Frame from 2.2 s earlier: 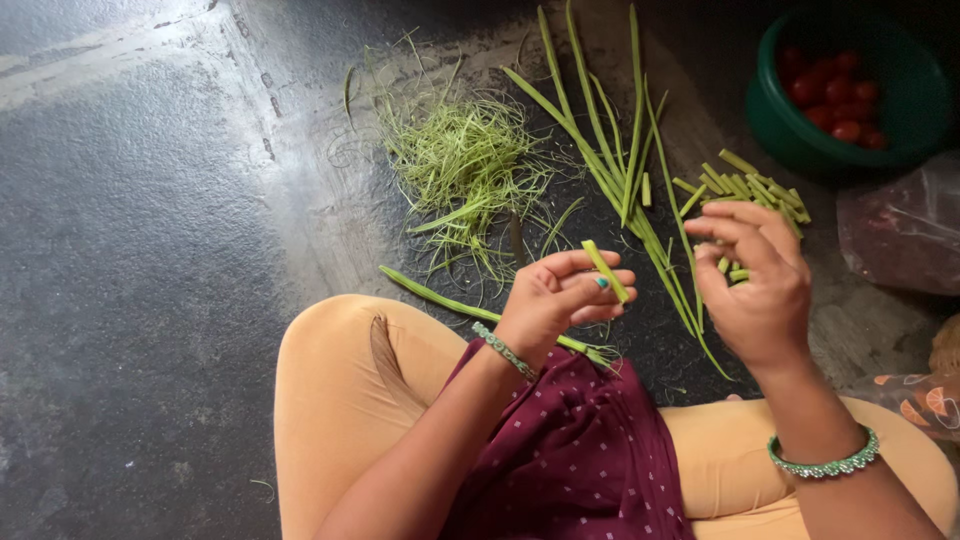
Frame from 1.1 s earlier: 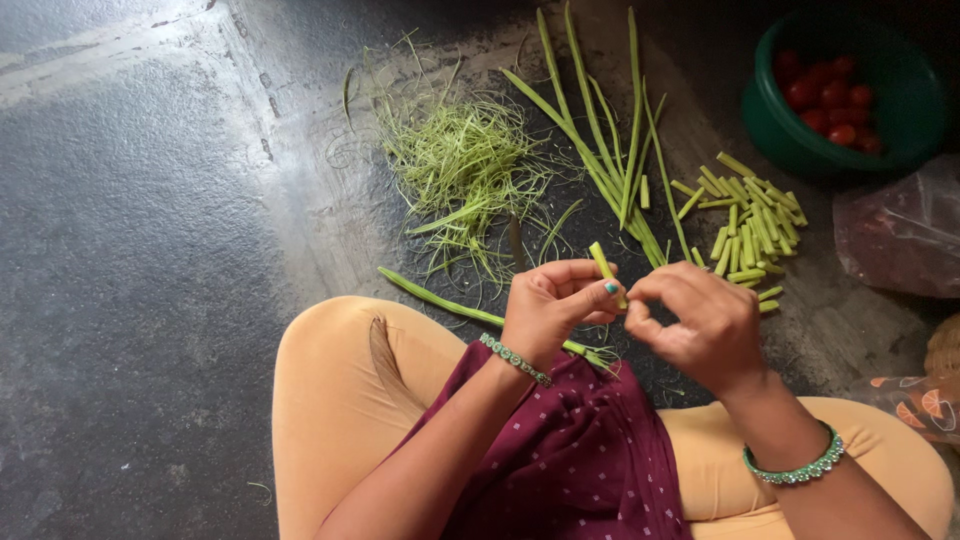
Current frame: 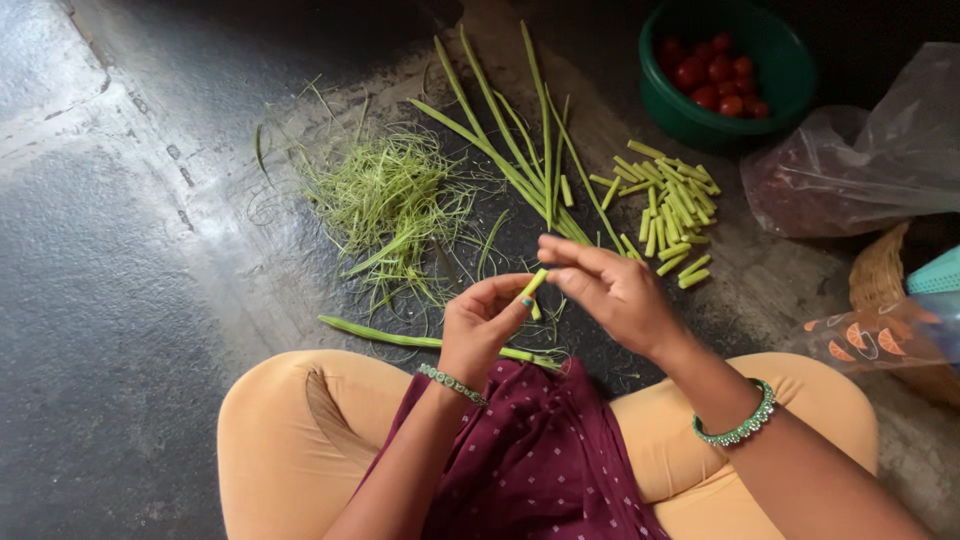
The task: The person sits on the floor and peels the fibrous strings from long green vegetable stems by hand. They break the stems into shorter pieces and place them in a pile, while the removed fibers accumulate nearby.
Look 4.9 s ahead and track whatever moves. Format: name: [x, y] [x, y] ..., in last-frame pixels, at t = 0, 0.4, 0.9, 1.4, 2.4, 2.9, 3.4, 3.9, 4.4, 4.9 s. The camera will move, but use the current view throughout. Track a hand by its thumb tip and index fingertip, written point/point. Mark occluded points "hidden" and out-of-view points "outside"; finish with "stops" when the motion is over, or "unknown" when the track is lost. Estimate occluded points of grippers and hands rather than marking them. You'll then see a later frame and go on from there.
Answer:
short slim green stem piece: [533, 287] [541, 286] [558, 292] [545, 302] [530, 283] [527, 278] [527, 283] [533, 283] [556, 302] [526, 285]
left hand: [528, 298]/[532, 277] [529, 295]/[536, 295] [519, 297]/[529, 288] [543, 309]/[544, 300] [523, 286]/[541, 267] [525, 281]/[533, 266] [531, 286]/[535, 274] [534, 287]/[539, 271] [552, 310]/[563, 295] [524, 286]/[535, 270]
right hand: [563, 274]/[548, 242] [563, 270]/[558, 264] [574, 262]/[563, 257] [554, 283]/[548, 268] [598, 270]/[586, 263] [549, 304]/[546, 292] [549, 298]/[552, 295] [552, 306]/[560, 299] [593, 248]/[602, 247] [555, 316]/[553, 295]

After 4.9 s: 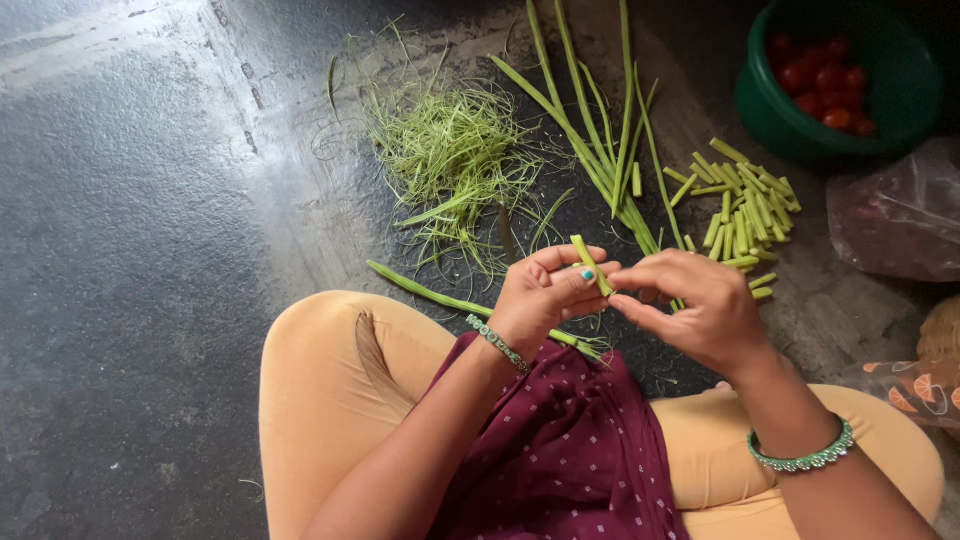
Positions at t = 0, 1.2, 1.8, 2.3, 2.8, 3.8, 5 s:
short slim green stem piece: [591, 266] [739, 255] hidden hidden hidden hidden hidden
long thick green stem: [473, 309] [480, 310] [524, 272] [661, 267] [661, 277] [552, 230] [597, 252]
left hand: [587, 267]/[599, 254] [510, 305]/[499, 299] [520, 284]/[517, 280] [611, 289]/[630, 290] [611, 293]/[627, 305] [548, 237]/[560, 239] [581, 254]/[597, 250]
right hand: [620, 301]/[623, 280] [767, 247]/[762, 244] [736, 232]/[737, 213] [739, 194]/[747, 163] [747, 186]/[750, 185] [749, 200]/[743, 205] [767, 203]/[732, 206]

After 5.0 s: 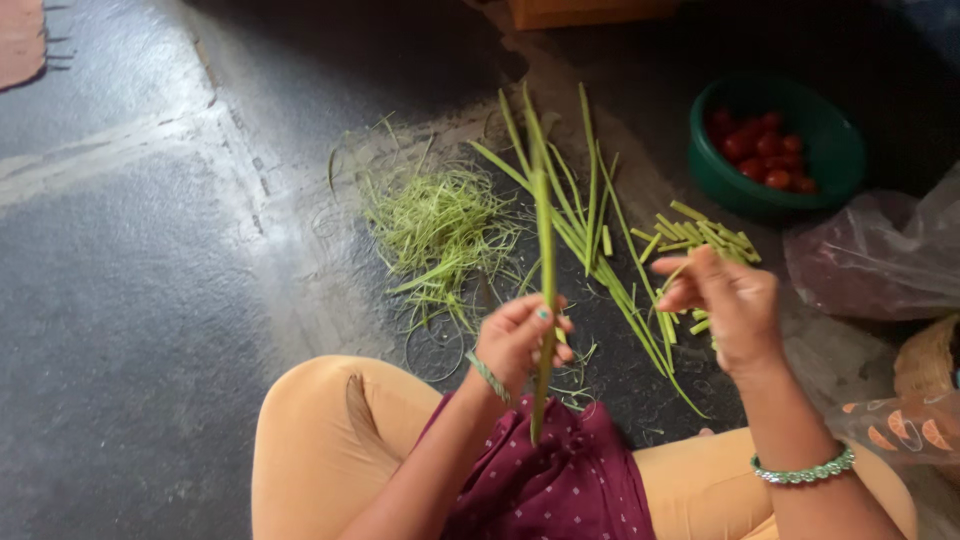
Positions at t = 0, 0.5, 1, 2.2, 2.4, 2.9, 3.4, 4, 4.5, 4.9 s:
long thick green stem: [547, 305] [625, 337] [607, 338] [527, 321] [508, 314] [582, 325] [635, 355] [547, 309] [505, 292] [456, 279]
long thin green fiber strand: hidden hidden hidden hidden hidden hidden hidden [620, 275] [634, 263] [685, 248]
left hand: [544, 308]/[559, 303] [602, 365]/[620, 364] [589, 354]/[610, 351] [519, 299]/[527, 296] [500, 292]/[506, 288] [581, 336]/[590, 328] [622, 369]/[634, 364] [546, 300]/[554, 295] [489, 276]/[491, 272] [436, 266]/[437, 263]
right hand: [695, 257]/[669, 260] [686, 248]/[694, 227] [693, 232]/[690, 230] [671, 247]/[656, 252] [716, 232]/[707, 237] [644, 279]/[636, 276] [697, 237]/[680, 222] [651, 264]/[635, 261] [694, 242]/[668, 239] [751, 223]/[731, 218]

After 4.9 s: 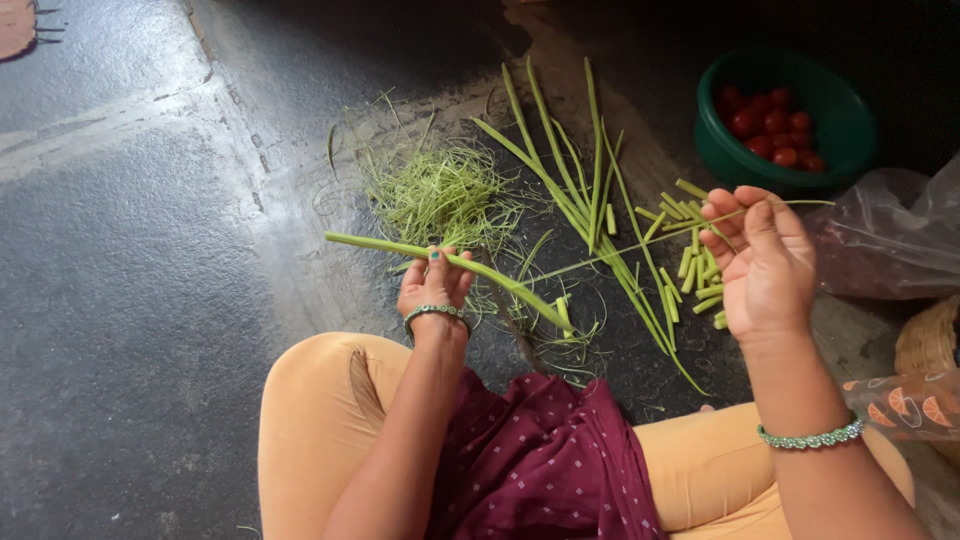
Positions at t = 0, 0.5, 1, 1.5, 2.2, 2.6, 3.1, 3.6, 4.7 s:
long thick green stem: [458, 262] [383, 259] [462, 238] [477, 293] [470, 294] [465, 278] [469, 277] [467, 280] [444, 296]
short pale green stem piece: [564, 316] [564, 316] [564, 316] [564, 316] [565, 325] [579, 237] [545, 247] [536, 248] [566, 318]
long thin green fiber strand: [690, 228] [837, 205] [617, 323] hidden hidden hidden hidden hidden hidden
left hand: [437, 249]/[438, 246] [382, 255]/[380, 248] [465, 252]/[471, 227] [471, 302]/[484, 285] [478, 294]/[477, 295] [496, 270]/[464, 293] [498, 273]/[466, 290] [501, 279]/[466, 295] [493, 290]/[459, 304]
right hand: [758, 202]/[737, 197] [916, 205]/[900, 187] [634, 247]/[624, 234] [565, 290]/[565, 230] [559, 317]/[577, 302] [593, 235]/[602, 218] [560, 246]/[559, 216] [555, 248]/[551, 223] [566, 316]/[567, 299]

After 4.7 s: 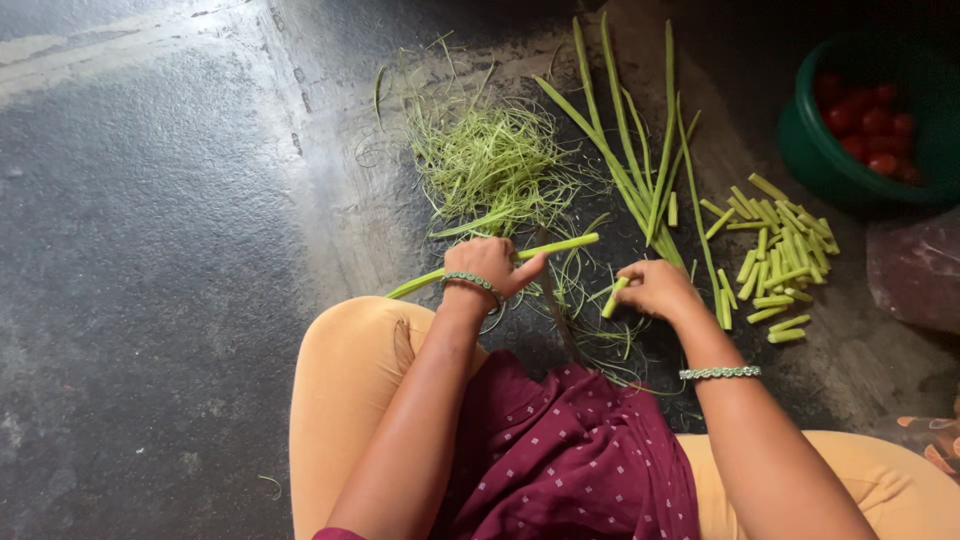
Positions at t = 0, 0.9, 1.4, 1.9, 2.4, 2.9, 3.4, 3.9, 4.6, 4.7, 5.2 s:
long thick green stem: [492, 261] [506, 260] [508, 267] [492, 260] [499, 258] [512, 268] [539, 311] [555, 316] [587, 324] stops
short pale green stem piece: [615, 297] hidden hidden [635, 301] stops
short thick green stem piece: hidden hidden hidden [582, 242] [590, 226] [613, 208] [723, 180] [650, 280] [635, 275] stops
left hand: [546, 260]/[506, 270] [545, 259]/[508, 274] [545, 263]/[510, 278] [556, 240]/[515, 259] [565, 230]/[526, 253] [591, 249]/[544, 268] [610, 320]/[565, 322] [629, 273]/[652, 269] [623, 270]/[631, 260] [622, 268]/[627, 259] [628, 271]/[617, 264]
right hand: [615, 295]/[616, 277] [559, 251]/[559, 239] [558, 258]/[560, 249] [596, 251]/[582, 236] [605, 232]/[600, 213] [632, 217]/[620, 203] [719, 193]/[727, 171] [652, 296]/[653, 277] [696, 295]/[708, 278] [684, 301]/[680, 283] [664, 304]/[665, 287]

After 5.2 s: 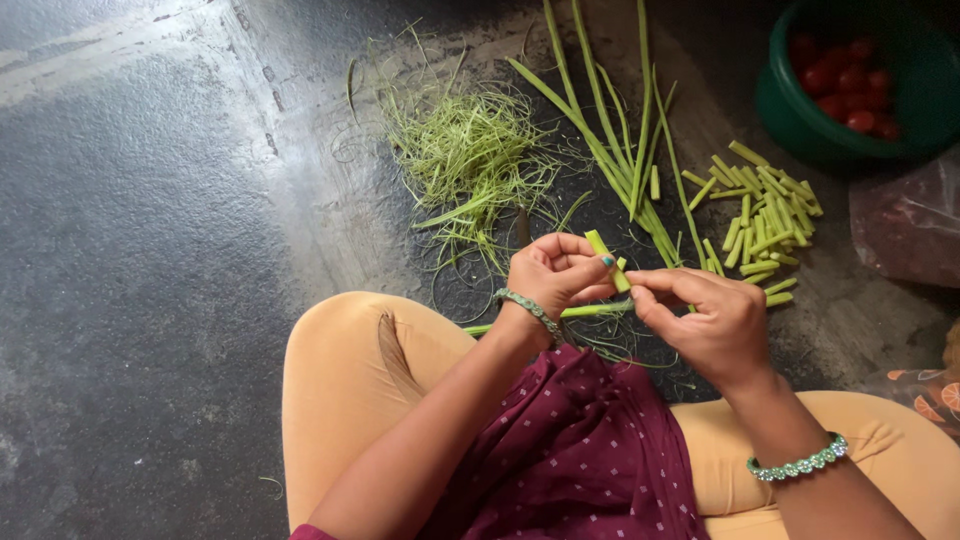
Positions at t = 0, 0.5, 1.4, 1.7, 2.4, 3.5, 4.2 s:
left hand: [603, 258]/[592, 251] [608, 259]/[604, 250] [614, 263]/[610, 248] [611, 267]/[614, 254] [595, 254]/[599, 237] [606, 262]/[615, 251] [605, 261]/[603, 251]
right hand: [638, 289]/[637, 273] [645, 282]/[643, 273] [652, 282]/[657, 281] [739, 223]/[736, 231] [646, 290]/[648, 269] [743, 226]/[749, 229] [639, 289]/[645, 286]

